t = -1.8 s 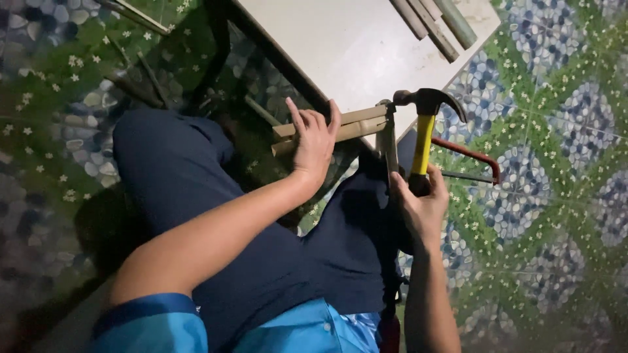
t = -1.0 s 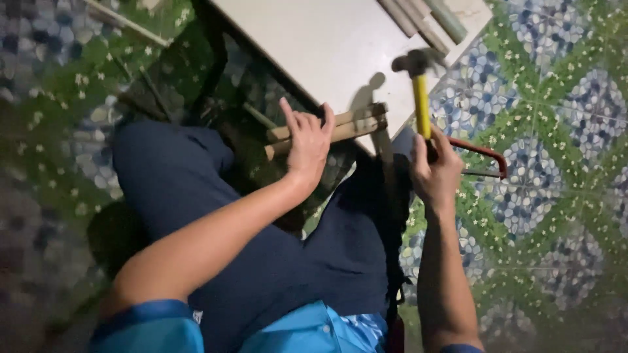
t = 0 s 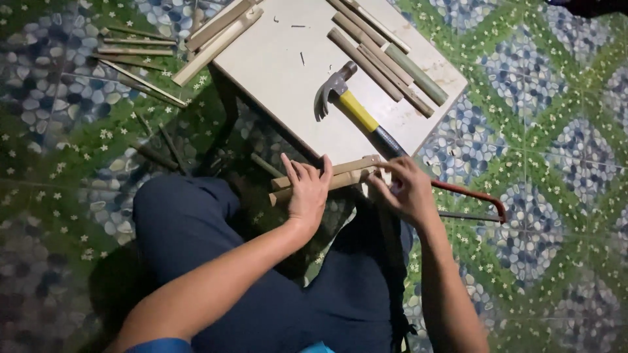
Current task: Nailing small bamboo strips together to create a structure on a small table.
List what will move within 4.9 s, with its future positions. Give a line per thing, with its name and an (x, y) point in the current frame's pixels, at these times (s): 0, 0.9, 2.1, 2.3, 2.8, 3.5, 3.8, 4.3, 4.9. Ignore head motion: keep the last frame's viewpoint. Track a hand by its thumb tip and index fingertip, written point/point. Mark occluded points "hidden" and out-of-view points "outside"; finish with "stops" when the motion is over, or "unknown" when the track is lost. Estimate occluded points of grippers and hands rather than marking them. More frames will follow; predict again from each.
claw hammer with yellow and black handle: (362, 117) (362, 117) (362, 117) (362, 117) (362, 117) (362, 117) (362, 117) (359, 114) (420, 184)
left hand: (316, 177)/(323, 157) (315, 179)/(323, 157) (384, 172)/(384, 167) (384, 173)/(385, 167) (381, 170)/(380, 169) (378, 173)/(380, 169) (375, 171)/(378, 172) (361, 177)/(364, 188) (372, 173)/(373, 169)
right hand: (372, 179)/(374, 165) (377, 167)/(378, 172) (377, 176)/(380, 172) (376, 176)/(380, 171) (375, 175)/(379, 169) (377, 180)/(379, 171) (396, 156)/(395, 146) (352, 116)/(359, 108) (414, 191)/(410, 185)

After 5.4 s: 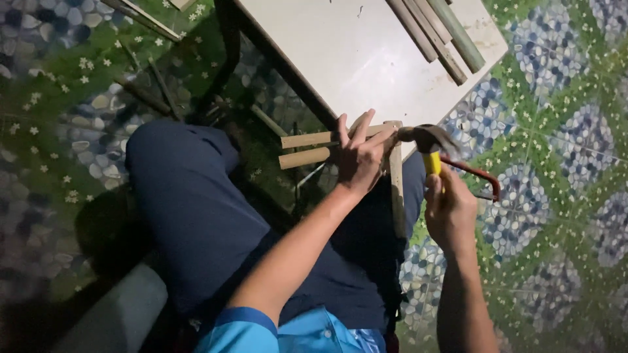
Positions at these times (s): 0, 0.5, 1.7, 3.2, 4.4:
claw hammer with yellow and black handle: (434, 169) (446, 171) (450, 171) (447, 170) (440, 167)
right hand: (433, 176)/(431, 165) (444, 180)/(436, 163) (449, 180)/(443, 164) (442, 177)/(441, 163) (438, 173)/(431, 162)

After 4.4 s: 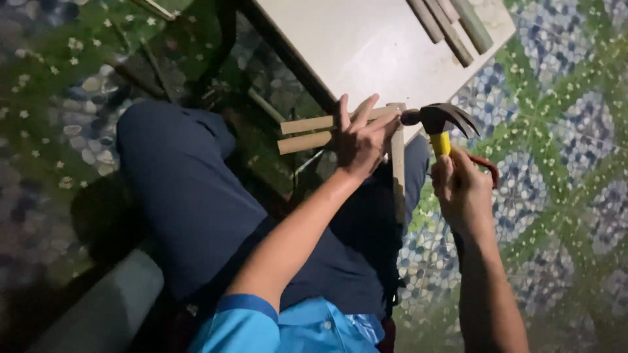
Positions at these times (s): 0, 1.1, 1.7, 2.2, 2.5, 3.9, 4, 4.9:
claw hammer with yellow and black handle: (442, 151) (442, 150) (437, 148) (439, 149) (447, 158) (437, 198) (438, 198) (430, 178)
bamboo strip assembly: (351, 127) (350, 124) (350, 125) (351, 128) (351, 128) (351, 141) stops
right hand: (439, 158)/(432, 147) (437, 157)/(436, 144) (431, 153)/(430, 137) (439, 153)/(425, 142) (441, 159)/(438, 148) (425, 201)/(435, 194) (425, 200)/(434, 192) (425, 180)/(425, 176)

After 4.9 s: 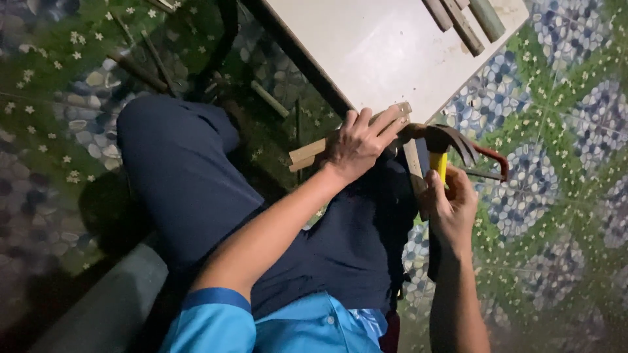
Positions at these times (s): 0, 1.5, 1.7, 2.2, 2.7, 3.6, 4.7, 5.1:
claw hammer with yellow and black handle: (439, 172) (440, 170) (439, 169) (437, 167) (456, 158) (454, 136) (442, 141) (445, 140)
left hand: (398, 127)/(402, 117) (391, 145)/(356, 114) (388, 150)/(355, 117) (382, 147)/(348, 148) (393, 147)/(346, 130) (391, 138)/(340, 127) (355, 134)/(340, 126) (353, 136)/(333, 123)
right hand: (434, 174)/(433, 170) (437, 172)/(436, 166) (432, 172)/(434, 166) (430, 172)/(431, 166) (455, 162)/(450, 159) (458, 152)/(462, 127) (441, 150)/(442, 133) (446, 152)/(443, 136)

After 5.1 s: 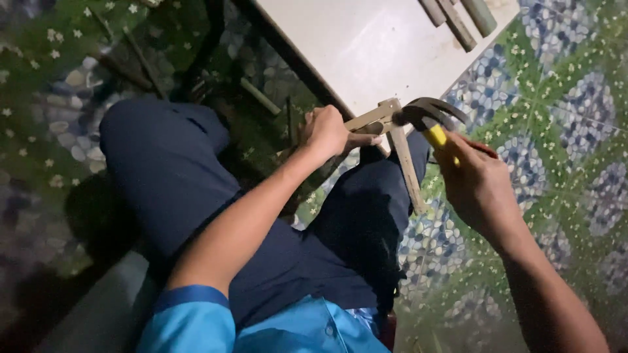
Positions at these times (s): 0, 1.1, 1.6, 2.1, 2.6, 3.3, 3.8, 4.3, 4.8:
claw hammer with yellow and black handle: (440, 140) (428, 143) (427, 142) (441, 135) (424, 93) (414, 78) stops
left hand: (346, 135)/(326, 121) (337, 123)/(330, 126) (344, 132)/(334, 125) (358, 130)/(322, 113) (382, 142)/(342, 143) (387, 142)/(342, 137) (391, 141)/(341, 140) (392, 142)/(342, 136) (390, 138)/(348, 137)
right hand: (440, 152)/(438, 137) (432, 166)/(429, 138) (435, 162)/(432, 142) (448, 151)/(446, 132) (421, 93)/(428, 72) (400, 112)/(410, 98) (389, 127)/(397, 115) (400, 112)/(402, 116) (402, 114)/(405, 113)

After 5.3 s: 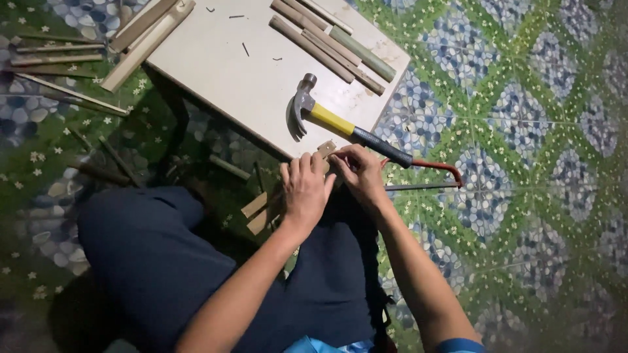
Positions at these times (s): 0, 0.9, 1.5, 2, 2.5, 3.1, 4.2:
claw hammer with yellow and black handle: (341, 126) (341, 126) (338, 125) (372, 151) (374, 171) (379, 167) (382, 163)
left hand: (333, 179)/(317, 158) (332, 164)/(333, 146) (322, 165)/(333, 147) (325, 174)/(332, 149) (321, 171)/(332, 148) (330, 166)/(332, 145) (330, 166)/(330, 147)
right hand: (331, 157)/(332, 154) (336, 158)/(337, 150) (336, 133)/(342, 122) (378, 165)/(373, 167) (382, 187)/(376, 185) (384, 184)/(377, 184) (385, 179)/(378, 175)

